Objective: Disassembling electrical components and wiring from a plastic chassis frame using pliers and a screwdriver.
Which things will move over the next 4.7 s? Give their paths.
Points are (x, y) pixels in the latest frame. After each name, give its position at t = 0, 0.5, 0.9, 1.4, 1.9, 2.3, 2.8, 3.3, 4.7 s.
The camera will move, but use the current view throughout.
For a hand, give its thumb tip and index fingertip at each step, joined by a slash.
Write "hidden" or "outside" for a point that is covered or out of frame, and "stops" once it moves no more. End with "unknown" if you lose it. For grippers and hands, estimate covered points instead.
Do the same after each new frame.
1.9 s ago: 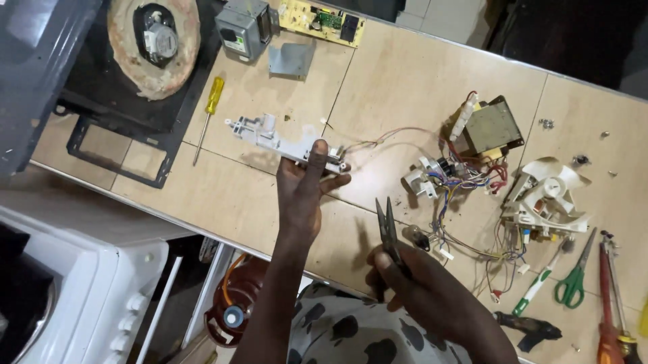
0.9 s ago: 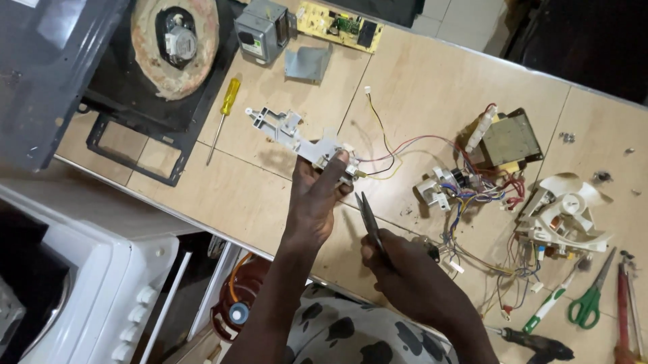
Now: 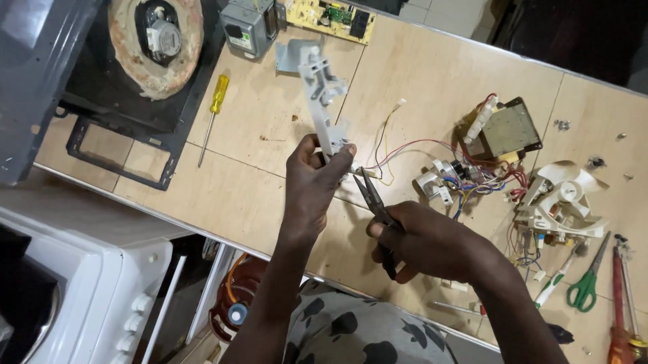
white plastic switch bracket with wires: (326, 111) (343, 111) (347, 104) (304, 118) (288, 124) (304, 124) (322, 141) (340, 143) (316, 119)
black needle-nose pliers: (379, 210) (378, 204) (374, 198) (363, 185) (363, 188) (369, 219) (383, 234) (381, 226) (380, 233)
left hand: (353, 145)/(339, 143) (360, 146)/(345, 135) (358, 144)/(350, 132) (346, 135)/(341, 117) (338, 132)/(340, 122) (350, 139)/(354, 135) (337, 133)/(342, 143) (340, 142)/(346, 143) (358, 171)/(347, 146)
right hand: (372, 224)/(376, 251) (367, 221)/(365, 243) (365, 214)/(363, 233) (348, 201)/(366, 211) (361, 240)/(363, 216) (355, 247)/(344, 243) (374, 244)/(378, 271) (375, 238)/(395, 241) (376, 180)/(380, 173)

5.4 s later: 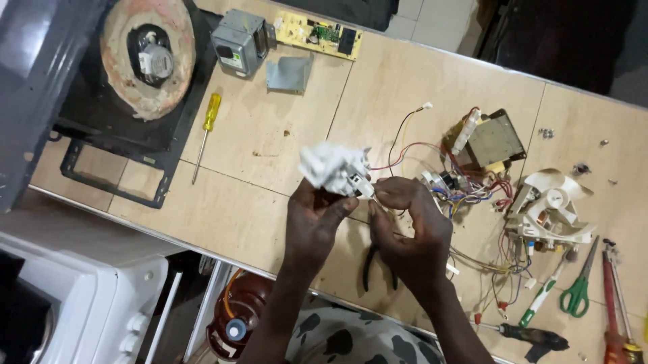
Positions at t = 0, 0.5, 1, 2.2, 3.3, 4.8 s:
white plastic switch bracket with wires: (338, 170) (365, 221) (329, 167) (318, 163) (347, 162) (342, 158)
small yellow-handled screwdriver: (208, 128) (208, 128) (208, 128) (208, 128) (217, 129) (414, 237)
left hand: (356, 201)/(343, 179) (366, 193)/(383, 169) (350, 194)/(375, 185) (330, 188)/(335, 176) (341, 181)/(343, 172) (337, 180)/(344, 170)
right hand: (372, 201)/(380, 202) (361, 223)/(384, 199) (372, 206)/(383, 211) (384, 274)/(382, 263) (220, 160)/(203, 157) (391, 228)/(398, 180)

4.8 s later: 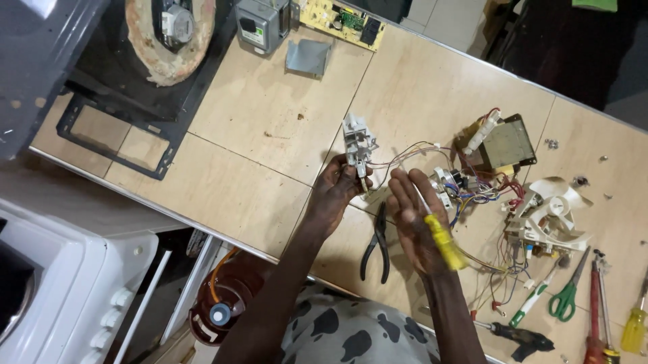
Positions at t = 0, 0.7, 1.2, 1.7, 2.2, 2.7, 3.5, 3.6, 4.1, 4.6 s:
white plastic switch bracket with wires: (357, 145) (369, 143) (375, 144) (351, 135) (352, 124) (353, 125) (349, 120) (345, 120) (346, 118) (342, 127)
small yellow-handled screwdriver: (433, 223) (410, 215) (409, 203) (415, 154) (415, 143) (418, 163) (409, 151) (406, 143) (415, 138) (366, 248)
left hand: (351, 165)/(358, 157) (356, 162)/(361, 152) (358, 160)/(362, 152) (348, 157)/(360, 155) (347, 155)/(353, 160) (345, 151)/(356, 155) (342, 149)/(353, 156) (342, 151)/(352, 155) (345, 149)/(352, 156) (353, 158)/(356, 152)
right hand: (405, 215)/(414, 170) (385, 177)/(377, 172) (382, 171)/(371, 165) (371, 153)/(370, 159) (365, 148)/(364, 152) (376, 150)/(370, 155) (367, 147)/(364, 151) (365, 149)/(364, 152) (370, 142)/(369, 148) (369, 261)/(368, 270)

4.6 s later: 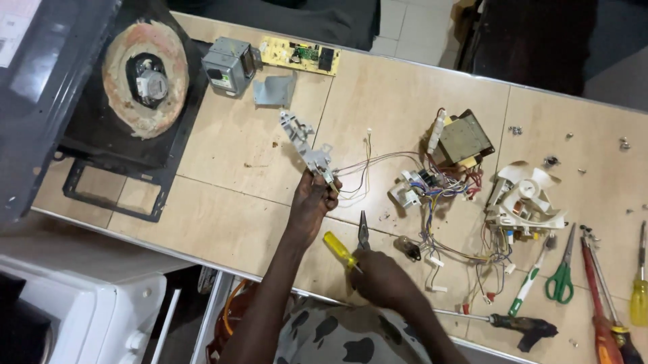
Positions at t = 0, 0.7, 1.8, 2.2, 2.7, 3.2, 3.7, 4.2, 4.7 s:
white plastic switch bracket with wires: (308, 150) (306, 157) (322, 183) (331, 177) (338, 187) (335, 187) (336, 200) (336, 195) (341, 194)
black needle-nose pliers: (363, 239) (364, 237) (383, 249) (365, 233) (391, 204) (394, 234) (398, 232) (366, 238) (362, 238)
small yellow-handled screwdriver: (347, 259) (343, 246) stops
left hand: (321, 176)/(326, 170) (325, 178)/(322, 186) (326, 202)/(331, 185) (328, 182)/(335, 170) (345, 196)/(345, 174) (345, 192)/(341, 174) (342, 189)/(339, 182) (342, 197)/(335, 189) (350, 197)/(343, 187)
right hand: (354, 271)/(355, 280) (362, 246)/(365, 245) (378, 254)/(365, 248) (361, 241)/(345, 242) (356, 212)/(376, 211) (375, 255)/(385, 252) (393, 250)/(381, 224) (363, 254)/(346, 265) (360, 254)/(347, 268)

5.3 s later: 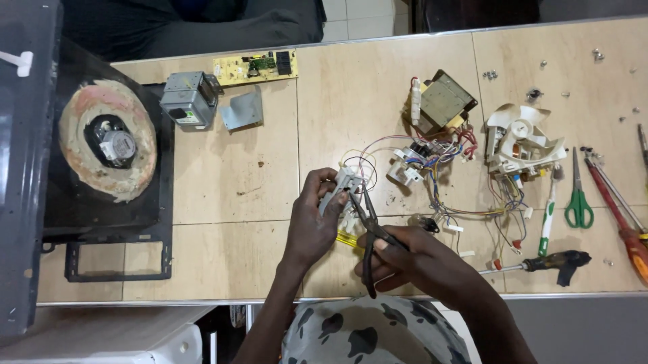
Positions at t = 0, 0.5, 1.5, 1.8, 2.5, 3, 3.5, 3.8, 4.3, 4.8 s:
white plastic switch bracket with wires: (342, 190) (351, 187) (347, 186) (342, 195) (343, 202) (344, 202) (324, 199) (312, 206) (307, 203) (298, 198)
black needle-nose pliers: (371, 225) (362, 224) (359, 225) (366, 223) (386, 177) (372, 174) (379, 186) (372, 192) (370, 190) (367, 189)
left hand: (346, 194)/(339, 178) (349, 196)/(344, 182) (347, 196)/(341, 183) (343, 199)/(340, 184) (347, 211)/(338, 198) (355, 207)/(342, 199) (343, 215)/(352, 199) (342, 219)/(351, 207) (339, 219)/(348, 207) (336, 219)/(345, 212)
right hand: (376, 244)/(361, 255) (361, 243)/(347, 247) (356, 244)/(344, 253) (371, 243)/(350, 250) (362, 202)/(366, 190) (361, 209)/(363, 199) (361, 205)/(364, 198) (356, 215)/(360, 203) (353, 213)/(358, 202) (352, 210)/(351, 203)

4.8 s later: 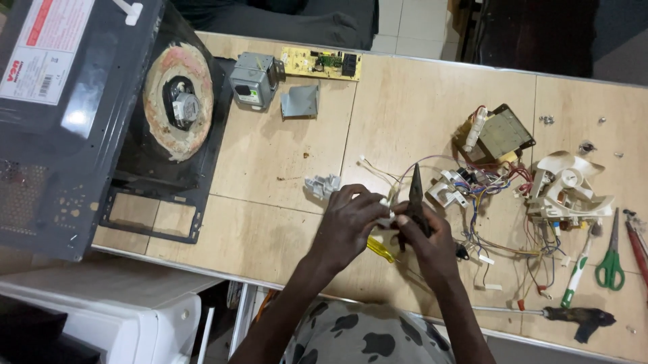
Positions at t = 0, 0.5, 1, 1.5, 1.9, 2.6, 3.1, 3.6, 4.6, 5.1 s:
white plastic switch bracket with wires: (344, 194) (358, 176) (348, 184) (338, 168) (328, 162) (319, 166) (317, 157) (312, 167) (360, 169) (355, 169)
black needle-nose pliers: (415, 200) (429, 198) (430, 200) (399, 248) (408, 242) (410, 239) (411, 237) (409, 226) stops
left hand: (376, 222)/(389, 217) (356, 207)/(344, 199) (379, 196)/(378, 193) (368, 183)/(361, 174) (355, 170)/(351, 181) (348, 174)/(336, 180) (351, 169)/(342, 174) (351, 171)/(337, 160) (354, 167)/(361, 168) (351, 165)/(361, 167)
right hand: (397, 217)/(395, 210) (396, 213)/(406, 205) (407, 218)/(411, 208) (399, 263)/(380, 264) (405, 254)/(397, 247) (408, 250)/(395, 248) (408, 248)/(398, 255) (408, 236)/(403, 245) (411, 236)/(406, 233) (413, 235)/(410, 233)

